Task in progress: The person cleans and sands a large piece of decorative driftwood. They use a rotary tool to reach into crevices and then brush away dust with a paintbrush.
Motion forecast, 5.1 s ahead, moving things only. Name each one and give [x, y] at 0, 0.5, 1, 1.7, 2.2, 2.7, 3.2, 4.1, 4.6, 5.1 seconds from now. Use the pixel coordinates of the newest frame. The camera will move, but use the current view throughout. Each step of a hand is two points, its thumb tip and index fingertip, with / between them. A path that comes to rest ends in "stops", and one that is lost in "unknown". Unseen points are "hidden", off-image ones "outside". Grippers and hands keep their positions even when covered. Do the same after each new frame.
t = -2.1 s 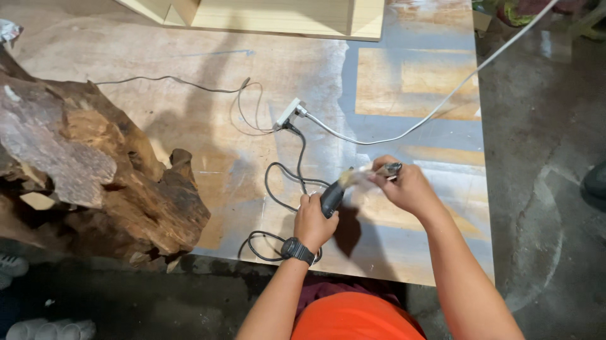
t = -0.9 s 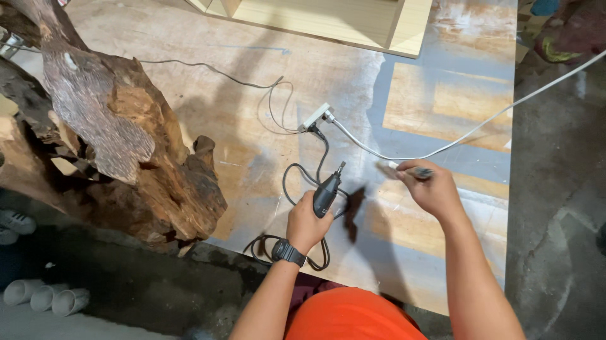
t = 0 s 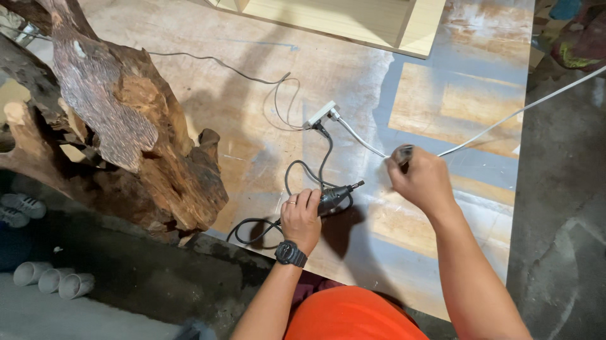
black corded rotary tool: [329, 199] [329, 205] [328, 204] [327, 207] [327, 208] [318, 204] [325, 194] [318, 198] [314, 199] [310, 193]
wide paintbrush: [399, 159] [367, 163] [367, 163] [388, 143] [370, 168] [358, 178] [405, 136] [368, 175] [384, 165] [372, 174]
left hand: [313, 213]/[316, 191] [315, 200]/[319, 192] [315, 198]/[318, 192] [309, 201]/[316, 196] [308, 202]/[317, 196] [309, 199]/[314, 192] [331, 212]/[322, 187] [320, 207]/[327, 198] [314, 200]/[319, 200] [296, 184]/[318, 194]
right hand: [390, 161]/[396, 162] [371, 155]/[370, 154] [363, 155]/[367, 160] [390, 139]/[398, 135] [371, 161]/[375, 160] [357, 166]/[358, 178] [435, 133]/[425, 136] [367, 182]/[365, 173] [380, 169]/[380, 161] [368, 178]/[367, 169]

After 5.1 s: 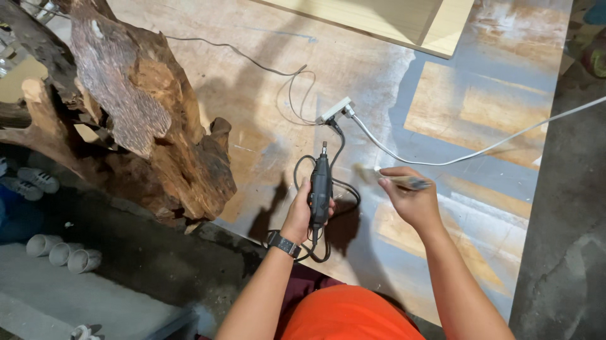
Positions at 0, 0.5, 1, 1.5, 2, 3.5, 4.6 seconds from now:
black corded rotary tool: [320, 191] [321, 185] [316, 188] [313, 192] [309, 193] [322, 210] [325, 200]
wide paintbrush: [385, 177] [358, 210] [366, 179] [372, 172] [382, 185] [367, 179] [359, 186]
left hand: [306, 180]/[327, 192] [316, 176]/[321, 183] [318, 178]/[314, 179] [307, 177]/[323, 185] [298, 170]/[318, 181] [332, 199]/[331, 199] [338, 207]/[327, 194]
right hand: [381, 180]/[380, 171] [357, 216]/[352, 204] [360, 185]/[359, 175] [367, 177]/[366, 173] [378, 186]/[378, 179] [369, 182]/[367, 171] [360, 188]/[357, 184]

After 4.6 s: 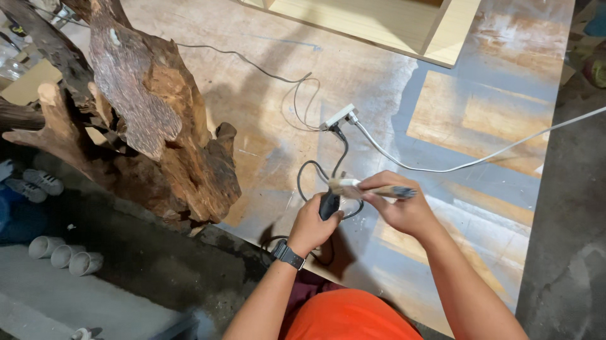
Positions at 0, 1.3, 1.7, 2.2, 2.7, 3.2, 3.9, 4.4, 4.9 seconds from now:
black corded rotary tool: [329, 205] [344, 210] [302, 119] [300, 116] [292, 122] [298, 138] [308, 153] [315, 156] [327, 151]
wide paintbrush: [363, 191] [390, 204] [372, 171] [330, 171] [301, 174] [321, 183] [302, 245] [353, 219] [382, 214]
left hand: [342, 212]/[331, 199] [336, 220]/[332, 210] [305, 133]/[295, 113] [301, 126]/[296, 106] [288, 131]/[288, 112] [291, 147]/[293, 127] [300, 162]/[302, 145] [307, 164]/[310, 145] [319, 159]/[323, 141]
right hand: [363, 193]/[361, 189] [394, 200]/[395, 194] [368, 169]/[368, 161] [324, 175]/[323, 159] [298, 180]/[296, 161] [320, 194]/[319, 181] [305, 254]/[297, 247] [351, 221]/[349, 212] [375, 219]/[375, 214]

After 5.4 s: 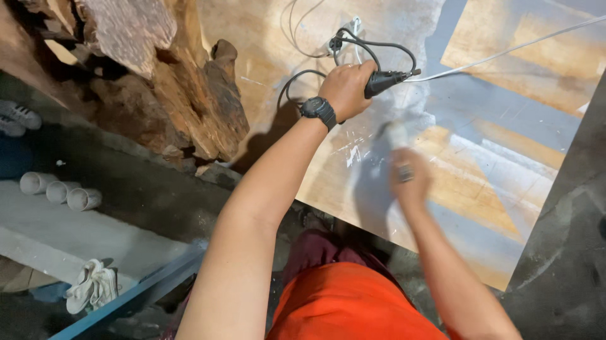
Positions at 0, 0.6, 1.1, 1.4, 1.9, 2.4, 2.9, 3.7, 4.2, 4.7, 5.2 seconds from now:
black corded rotary tool: [379, 83] [393, 91] [427, 105] [432, 116] [426, 135] stops
wide paintbrush: [399, 149] [544, 200] [563, 238] [502, 209] [380, 125] [206, 87] [229, 83] [212, 98] [227, 116] [237, 120] [286, 179]
left hand: [365, 93]/[371, 77] [381, 106]/[382, 88] [411, 120]/[412, 106] [423, 134]/[424, 110] [354, 144]/[351, 135] [231, 207]/[224, 198] [190, 222]/[183, 214] [245, 227]/[234, 220] [263, 253]/[253, 247] [263, 250]/[253, 244] [290, 254]/[282, 248]
right hand: [398, 159]/[395, 156] [541, 199]/[547, 196] [559, 238]/[563, 236] [495, 212]/[500, 206] [411, 131]/[397, 118] [212, 109]/[194, 86] [239, 90]/[228, 65] [212, 94]/[206, 85] [217, 119]/[226, 112] [244, 119]/[236, 107] [294, 192]/[286, 182]

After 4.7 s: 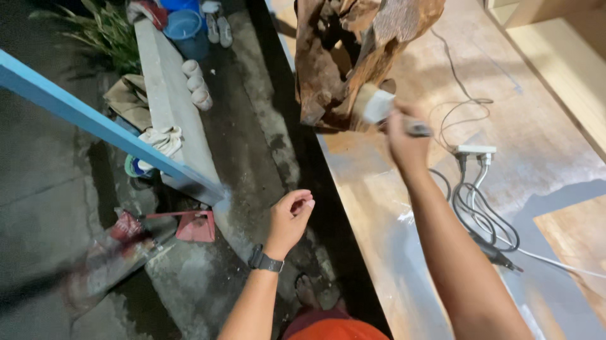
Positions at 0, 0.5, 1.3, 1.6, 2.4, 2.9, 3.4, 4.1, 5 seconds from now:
wide paintbrush: [387, 110] [358, 187] [398, 173] [392, 190] [345, 186] [392, 77] [397, 80] outside [465, 13]
left hand: [312, 202]/[310, 193] [320, 226]/[319, 218] [317, 232]/[316, 224] [326, 229]/[326, 221] [324, 227]/[325, 221] [340, 224]/[341, 214] [352, 225]/[354, 216] [359, 223]/[357, 217] [372, 227]/[371, 219]
right hand: [394, 112]/[393, 105] [354, 199]/[355, 189] [393, 189]/[395, 178] [387, 202]/[387, 192] [347, 190]/[343, 186] [391, 89]/[390, 80] [399, 93]/[398, 78] outside [469, 10]/[461, 4]

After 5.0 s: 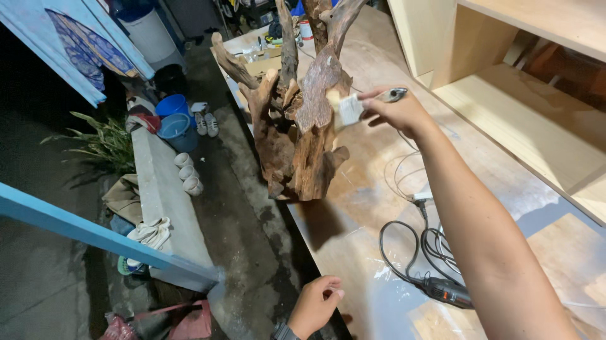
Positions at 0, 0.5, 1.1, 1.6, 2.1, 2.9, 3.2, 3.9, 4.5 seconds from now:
wide paintbrush: [361, 106] [358, 85] [366, 109] [368, 128] [372, 134] [370, 128] [371, 127] [376, 128] [360, 158]
left hand: [341, 291]/[341, 282] [326, 269]/[321, 251] [331, 283]/[328, 265] [330, 286]/[325, 271] [333, 284]/[329, 266] [332, 286]/[327, 269] [328, 290]/[323, 273] [322, 282]/[316, 265] [316, 178]/[289, 159]
right hand: [362, 104]/[357, 100] [363, 90]/[358, 82] [369, 110]/[364, 105] [375, 130]/[370, 123] [378, 132]/[376, 125] [382, 132]/[380, 125] [377, 133]/[378, 124] [384, 131]/[383, 125] [362, 158]/[362, 151]

